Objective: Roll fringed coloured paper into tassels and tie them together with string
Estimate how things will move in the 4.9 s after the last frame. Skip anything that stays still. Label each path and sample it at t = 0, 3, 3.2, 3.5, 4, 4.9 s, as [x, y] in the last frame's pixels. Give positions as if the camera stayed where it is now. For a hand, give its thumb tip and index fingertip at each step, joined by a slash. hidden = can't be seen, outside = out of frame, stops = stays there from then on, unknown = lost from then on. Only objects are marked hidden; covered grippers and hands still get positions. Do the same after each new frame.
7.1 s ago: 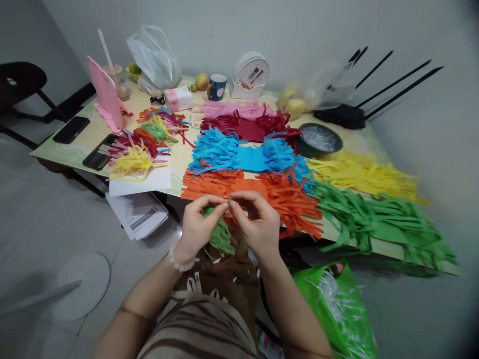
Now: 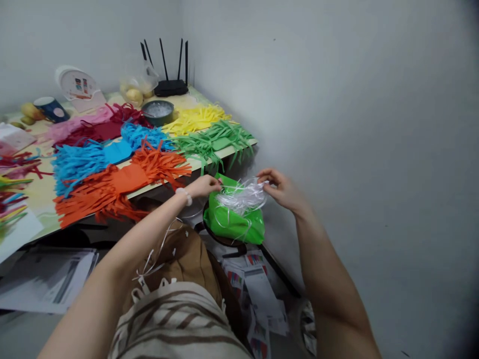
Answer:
white string: [166, 237] [176, 224] [117, 258] [146, 213] [139, 217] [137, 214]
right hand: [261, 186]/[253, 178] [226, 157]/[224, 164] [139, 216]/[138, 218] [166, 191]/[164, 197] [178, 140]/[178, 143] [169, 146]/[174, 145]

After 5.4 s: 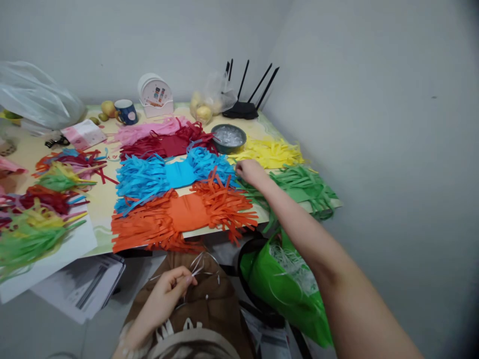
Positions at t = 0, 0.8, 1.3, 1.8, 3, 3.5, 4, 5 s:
white string: [196, 269] [180, 281] [167, 301] [163, 300] [142, 320] [150, 309] [152, 308] [156, 329]
large bunch of multicoloured paper tassels: [37, 227] [37, 227] [37, 227] [37, 227] [37, 227] [37, 227] [23, 231] [115, 304]
green paper tassel: [31, 246] [31, 246] [31, 246] [31, 246] [31, 246] [31, 246] [1, 248] [101, 339]
thin red threading needle: hidden [242, 183] [169, 260] [164, 269] [144, 284] [163, 253] [163, 253] hidden
left hand: [195, 274]/[195, 289] [178, 253]/[185, 255] [170, 269]/[171, 285] [162, 278]/[166, 287] [149, 285]/[151, 294] [70, 231]/[67, 208] [69, 221]/[71, 214] [135, 268]/[136, 268]
right hand: [237, 170]/[239, 168] [235, 190]/[235, 190] [170, 265]/[165, 254] [167, 261]/[169, 267] [149, 269]/[150, 274] [165, 248]/[167, 255] [162, 251]/[164, 255] [135, 250]/[132, 244]

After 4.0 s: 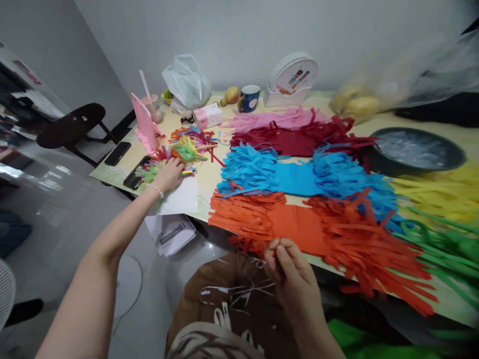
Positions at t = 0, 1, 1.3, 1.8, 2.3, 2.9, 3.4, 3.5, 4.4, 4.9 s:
white string: [249, 289] [283, 326] [298, 336] [281, 314] [273, 300] [283, 288] [261, 295] [261, 295] [274, 298] hidden
large bunch of multicoloured paper tassels: [160, 170] [240, 268] [255, 289] [245, 270] [253, 266] [241, 269] [238, 272] [239, 272] [249, 276] [255, 296]
green paper tassel: [150, 176] [226, 288] [233, 296] [237, 289] [242, 290] [233, 283] [231, 289] [231, 289] [234, 291] [234, 302]
thin red threading needle: [272, 247] hidden hidden hidden hidden [298, 260] hidden hidden hidden hidden
left hand: [183, 174]/[184, 170] [256, 247]/[247, 245] [266, 263]/[266, 255] [256, 247]/[251, 236] [260, 251]/[255, 253] [255, 251]/[252, 244] [249, 248]/[244, 244] [249, 248]/[244, 244] [257, 259]/[257, 254] [262, 268]/[261, 264]
right hand: [274, 245]/[271, 249] [271, 233]/[265, 224] [277, 251]/[273, 251] [272, 257]/[265, 254] [270, 252]/[266, 246] [304, 261]/[301, 258] [262, 260]/[254, 256] [262, 261]/[254, 257] [285, 262]/[282, 256] [279, 266]/[276, 259]

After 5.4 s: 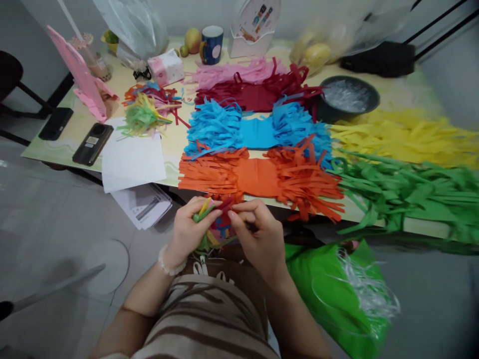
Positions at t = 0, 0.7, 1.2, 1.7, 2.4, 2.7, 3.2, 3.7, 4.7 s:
large bunch of multicoloured paper tassels: [215, 227] [216, 235] [216, 241] [213, 238] [214, 235] [216, 236] [220, 236] [221, 240] [216, 228]
green paper tassel: [204, 239] [199, 240] [203, 251] [200, 246] [201, 245] [204, 246] [211, 244] [209, 250] [210, 234]
left hand: [221, 211]/[222, 206] [218, 211]/[220, 210] [225, 214]/[220, 215] [217, 208]/[216, 204] [219, 210]/[220, 207] [226, 217]/[224, 220] [227, 221]/[225, 233] [219, 211]/[220, 216] [213, 203]/[214, 203]
right hand: [231, 212]/[233, 209] [278, 202]/[276, 201] [230, 206]/[228, 209] [227, 212]/[216, 206] [225, 213]/[218, 207] [225, 212]/[225, 215] [235, 211]/[227, 208] [236, 208]/[229, 206] [228, 215]/[222, 210]

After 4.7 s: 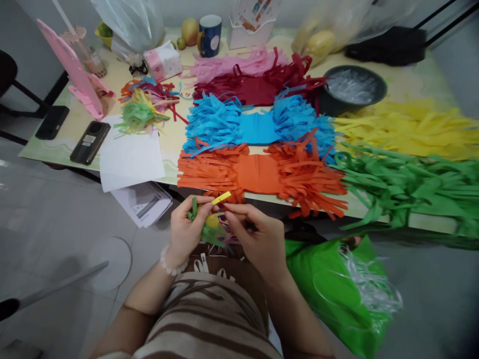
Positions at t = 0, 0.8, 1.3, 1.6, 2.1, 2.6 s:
large bunch of multicoloured paper tassels: [216, 227] [217, 228] [218, 229] [220, 233] [230, 236] [226, 243]
green paper tassel: [209, 233] [210, 230] [210, 239] [216, 245] [218, 241] [217, 251]
left hand: [212, 202]/[213, 201] [216, 211]/[212, 207] [216, 210]/[215, 212] [220, 216]/[219, 219] [226, 227]/[228, 230] [231, 224]/[230, 227]
right hand: [227, 214]/[221, 209] [222, 214]/[219, 204] [225, 214]/[221, 204] [226, 214]/[219, 203] [370, 203]/[365, 211] [238, 213]/[234, 217]

